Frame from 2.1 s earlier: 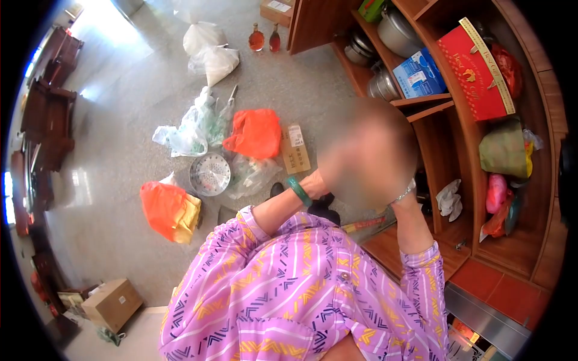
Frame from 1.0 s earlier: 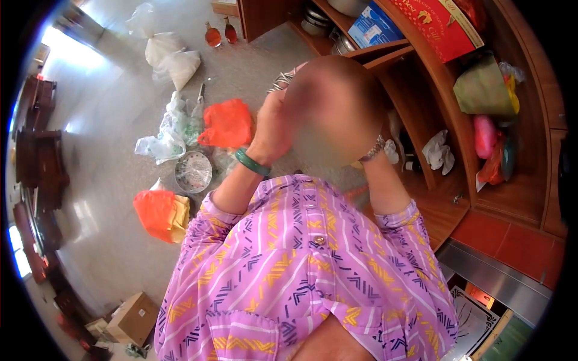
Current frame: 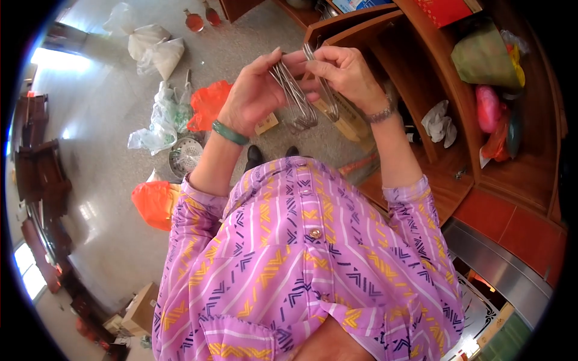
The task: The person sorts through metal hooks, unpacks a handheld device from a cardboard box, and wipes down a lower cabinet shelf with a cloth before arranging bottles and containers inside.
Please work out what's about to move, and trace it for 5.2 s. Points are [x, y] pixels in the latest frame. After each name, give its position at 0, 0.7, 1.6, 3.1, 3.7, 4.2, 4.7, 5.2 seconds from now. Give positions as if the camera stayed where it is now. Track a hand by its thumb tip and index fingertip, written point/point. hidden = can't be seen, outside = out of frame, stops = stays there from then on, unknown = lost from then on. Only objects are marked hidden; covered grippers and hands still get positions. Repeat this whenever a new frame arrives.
bunch of metal S-hooks: [293, 93] [310, 62] [320, 72] [292, 76] [275, 75] [271, 72] [291, 36] [299, 19]
single metal S-hook: [322, 83] [356, 48] [389, 29] [374, 25] [320, 34] [365, 37] [355, 46] [333, 30]
left hand: [278, 52]/[307, 59] [321, 41]/[327, 42] [346, 49]/[349, 46] [318, 50]/[324, 44] [302, 41]/[303, 57] [287, 33]/[303, 45] outside/[337, 8] outside
right hand: [311, 66]/[313, 73] [354, 41]/[347, 41] [376, 30]/[365, 32] [358, 31]/[353, 38] [299, 60]/[301, 68] [359, 43]/[344, 50] [351, 56]/[334, 58] [332, 61]/[322, 64]

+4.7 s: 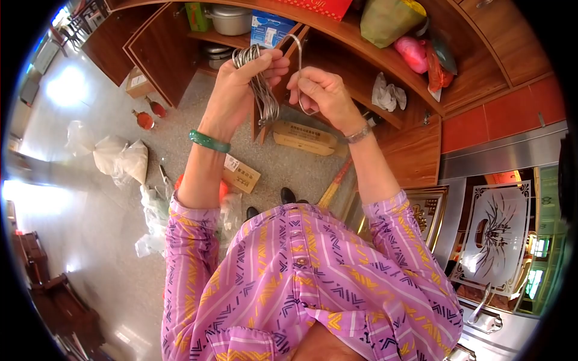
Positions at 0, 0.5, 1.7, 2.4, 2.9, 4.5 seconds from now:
bunch of metal S-hooks: [259, 86] [262, 71] [276, 103] [323, 89] [361, 117] [358, 12]
single metal S-hook: [300, 72] [282, 69] hidden hidden hidden hidden
left hand: [265, 53]/[277, 54] [269, 35]/[281, 37] [286, 62]/[286, 84] [330, 83]/[333, 91] [368, 106]/[375, 114] [357, 19]/[354, 19]
right hand: [301, 80]/[291, 87] [289, 90]/[283, 96] [274, 118]/[276, 124] [354, 107]/[339, 116] [371, 99]/[363, 101] [380, 98]/[373, 105]

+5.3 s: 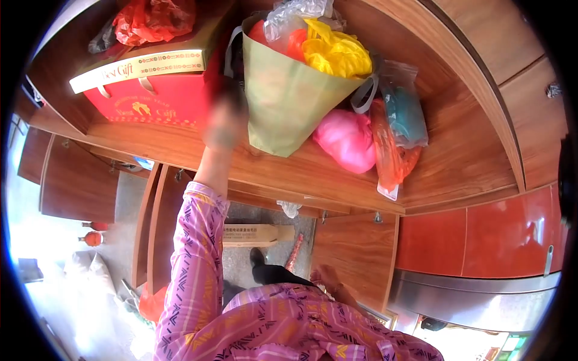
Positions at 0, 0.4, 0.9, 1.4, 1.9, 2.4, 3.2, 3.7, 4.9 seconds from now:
sealed cardboard box with white label: [191, 285] [191, 285] [191, 285] [191, 285] [191, 285] [191, 285] [191, 285] [192, 287] [140, 321]
left hand: [232, 100]/[237, 97] [235, 109]/[236, 102] [176, 187]/[186, 189] [199, 284]/[208, 286] [211, 277]/[215, 276] [209, 307]/[211, 307] [199, 316]/[200, 315] [190, 295]/[192, 295] [155, 352]/[138, 339]
right hand: [318, 265]/[314, 271] [307, 255]/[306, 258] [279, 249]/[281, 248] [271, 286]/[274, 284] [266, 252]/[267, 248] [263, 254]/[265, 251] [188, 294]/[191, 284] [193, 288]/[198, 281] [161, 339]/[149, 322]

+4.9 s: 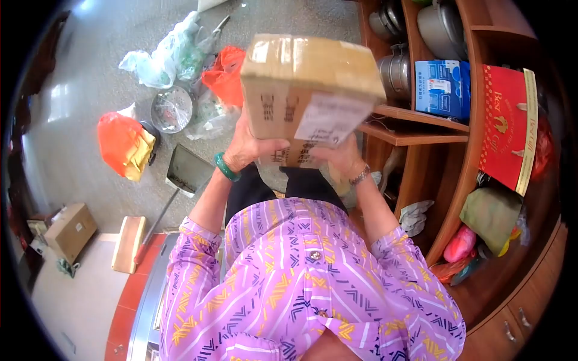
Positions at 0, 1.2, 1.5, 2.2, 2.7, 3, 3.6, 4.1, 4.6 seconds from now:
sealed cardboard box with white label: [309, 99] [262, 99] [257, 108] [264, 100] [296, 157] [339, 208] [338, 205] [236, 271] [212, 244]
left hand: [285, 148]/[271, 99] [210, 85]/[248, 84] [208, 88]/[245, 84] [215, 94]/[236, 85] [237, 81]/[263, 96] [334, 157]/[336, 160] [369, 196]/[367, 191] [360, 320]/[358, 316] [317, 260]/[313, 257]
right hand: [312, 151]/[322, 120] [292, 131]/[309, 84] [297, 103]/[310, 78] [299, 170]/[324, 133] [329, 210]/[348, 181] [355, 258]/[361, 242] [294, 228]/[306, 234] [213, 272]/[216, 257] [192, 247]/[196, 232]

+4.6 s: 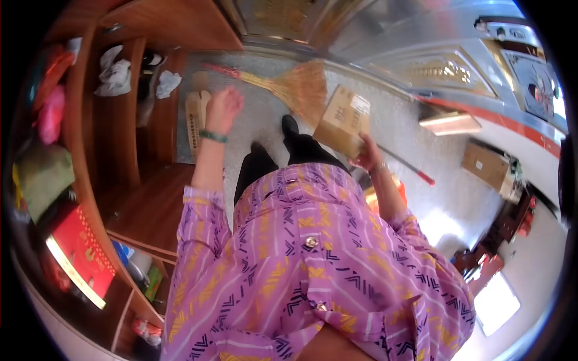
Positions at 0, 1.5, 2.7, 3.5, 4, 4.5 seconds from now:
sealed cardboard box with white label: [343, 122] [370, 91] hidden hidden hidden hidden
left hand: [227, 89]/[232, 87] [220, 188]/[222, 189] [211, 148]/[199, 153] [206, 138]/[191, 130] [175, 136]/[176, 139] [174, 140]/[174, 143]
right hand: [363, 134]/[351, 141] [336, 102]/[340, 100] [211, 94]/[214, 89] [182, 92]/[187, 93] [195, 111]/[189, 112] [198, 106]/[191, 108]

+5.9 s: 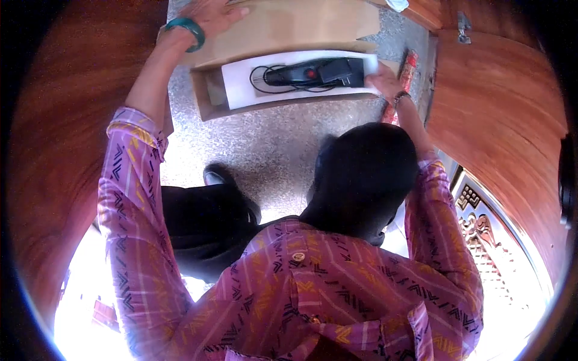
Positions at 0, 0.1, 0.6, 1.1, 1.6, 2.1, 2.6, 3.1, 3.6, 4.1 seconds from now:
long cardboard box with flap lid: [280, 77] [282, 79] [288, 84] [291, 82] [291, 87] [317, 142] [309, 127] [309, 127] [279, 106] [277, 123]
white foam tray holding a black handheld device: [300, 77] [301, 78] [322, 81] [336, 84] [432, 54] [430, 27] outside outside outside hidden
left hand: [247, 7]/outside [244, 8]/outside [243, 14]/[236, 4] outside [258, 5]/outside [289, 131]/[284, 107] [278, 34]/outside outside [226, 82]/[207, 46] [214, 81]/[206, 67]
right hand: [366, 77]/[364, 67] [365, 78]/[363, 65] [388, 92]/[383, 83] [405, 98]/[402, 92] [464, 110]/[459, 97] [455, 60]/[447, 53] [402, 32]/[399, 29] outside outside [368, 123]/[360, 120]

